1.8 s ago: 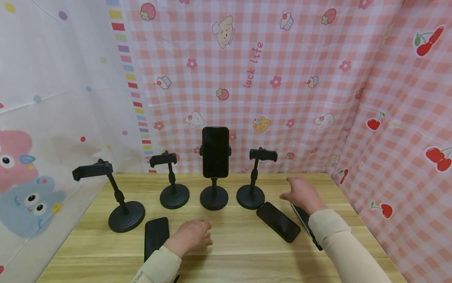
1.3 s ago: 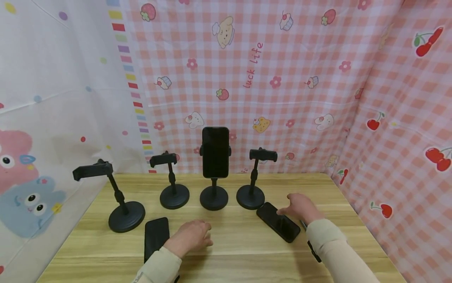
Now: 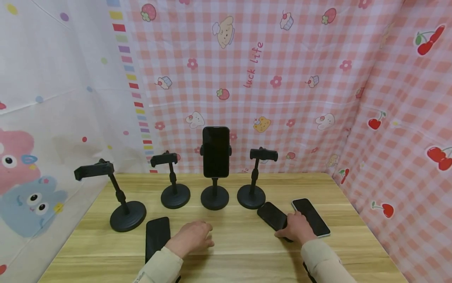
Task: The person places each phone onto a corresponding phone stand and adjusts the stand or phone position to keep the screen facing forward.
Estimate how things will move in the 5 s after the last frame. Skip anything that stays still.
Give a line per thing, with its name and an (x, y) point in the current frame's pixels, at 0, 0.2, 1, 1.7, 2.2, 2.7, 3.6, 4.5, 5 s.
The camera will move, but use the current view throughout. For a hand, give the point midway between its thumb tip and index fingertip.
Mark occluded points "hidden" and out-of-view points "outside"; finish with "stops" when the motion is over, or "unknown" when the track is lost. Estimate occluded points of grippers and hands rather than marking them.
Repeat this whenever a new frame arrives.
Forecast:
black smartphone: (278, 221) (278, 221) (278, 221) (277, 222) (278, 224) (278, 225) (279, 225) (285, 205) (288, 196)
left hand: (211, 234) (212, 234) (212, 236) (214, 236) (214, 236) (215, 234) (220, 227) (227, 218) (233, 208)
right hand: (279, 224) (279, 223) (279, 226) (278, 226) (279, 229) (280, 230) (280, 232) (283, 210) (285, 200)

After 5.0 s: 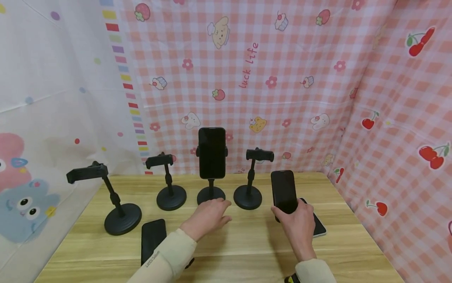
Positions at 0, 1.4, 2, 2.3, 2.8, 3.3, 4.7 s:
black smartphone: (285, 196) (278, 170) (264, 164) (262, 164) (260, 163) (265, 160) (268, 154)
left hand: (230, 208) (246, 174) (246, 160) (245, 157) (248, 156) (252, 156) (255, 158)
right hand: (281, 200) (272, 178) (261, 173) (259, 172) (257, 170) (259, 167) (262, 163)

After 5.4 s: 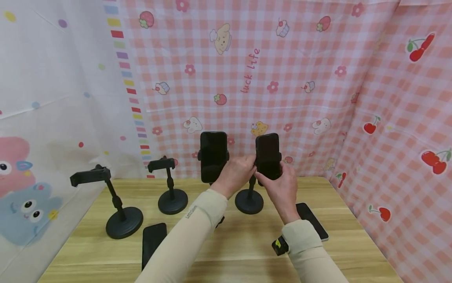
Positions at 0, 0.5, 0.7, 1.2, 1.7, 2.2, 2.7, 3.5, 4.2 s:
left hand: (253, 164) (255, 163) (255, 163) (254, 163) (259, 162) (257, 159) (252, 155) stops
right hand: (261, 167) (265, 166) (266, 166) (265, 167) (265, 167) (268, 164) (269, 156) stops

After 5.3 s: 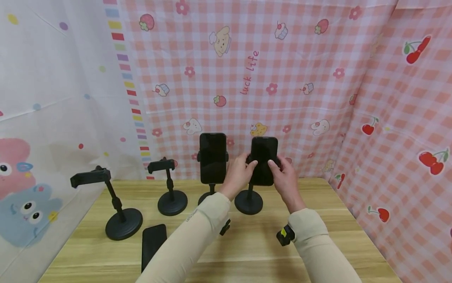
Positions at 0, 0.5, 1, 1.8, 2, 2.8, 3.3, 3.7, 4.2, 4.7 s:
left hand: (253, 156) (254, 158) (254, 158) (254, 157) (254, 157) (253, 161) (254, 174) (253, 181) (251, 186) (249, 196)
right hand: (266, 157) (267, 157) (267, 156) (267, 157) (267, 158) (268, 162) (268, 167) (269, 171) (266, 182) (265, 196)

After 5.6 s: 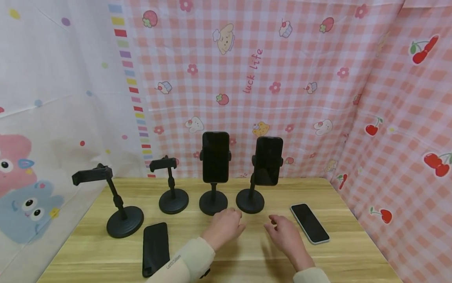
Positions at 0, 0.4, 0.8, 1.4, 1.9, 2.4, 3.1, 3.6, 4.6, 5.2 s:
black phone stand with round base: (172, 185) (172, 185) (172, 185) (172, 185) (172, 185) (172, 185) (172, 183) (172, 185) (181, 198) (191, 208)
left hand: (240, 220) (226, 231) (208, 235) (186, 225) (176, 213) (172, 195) (174, 180) (174, 178) (183, 191) (192, 199)
right hand: (264, 217) (267, 228) (273, 239) (272, 247) (270, 247) (270, 248) (271, 249) (271, 249) (268, 249) (267, 248)

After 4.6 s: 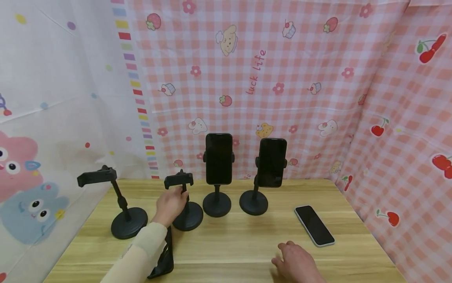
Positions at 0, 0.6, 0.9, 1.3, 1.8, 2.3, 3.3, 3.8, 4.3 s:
black phone stand with round base: (184, 200) (195, 210) (204, 214) (210, 215) stops
left hand: (187, 192) (195, 200) (205, 204) (211, 205) (213, 204) (213, 204) (213, 199) (210, 190) (209, 196)

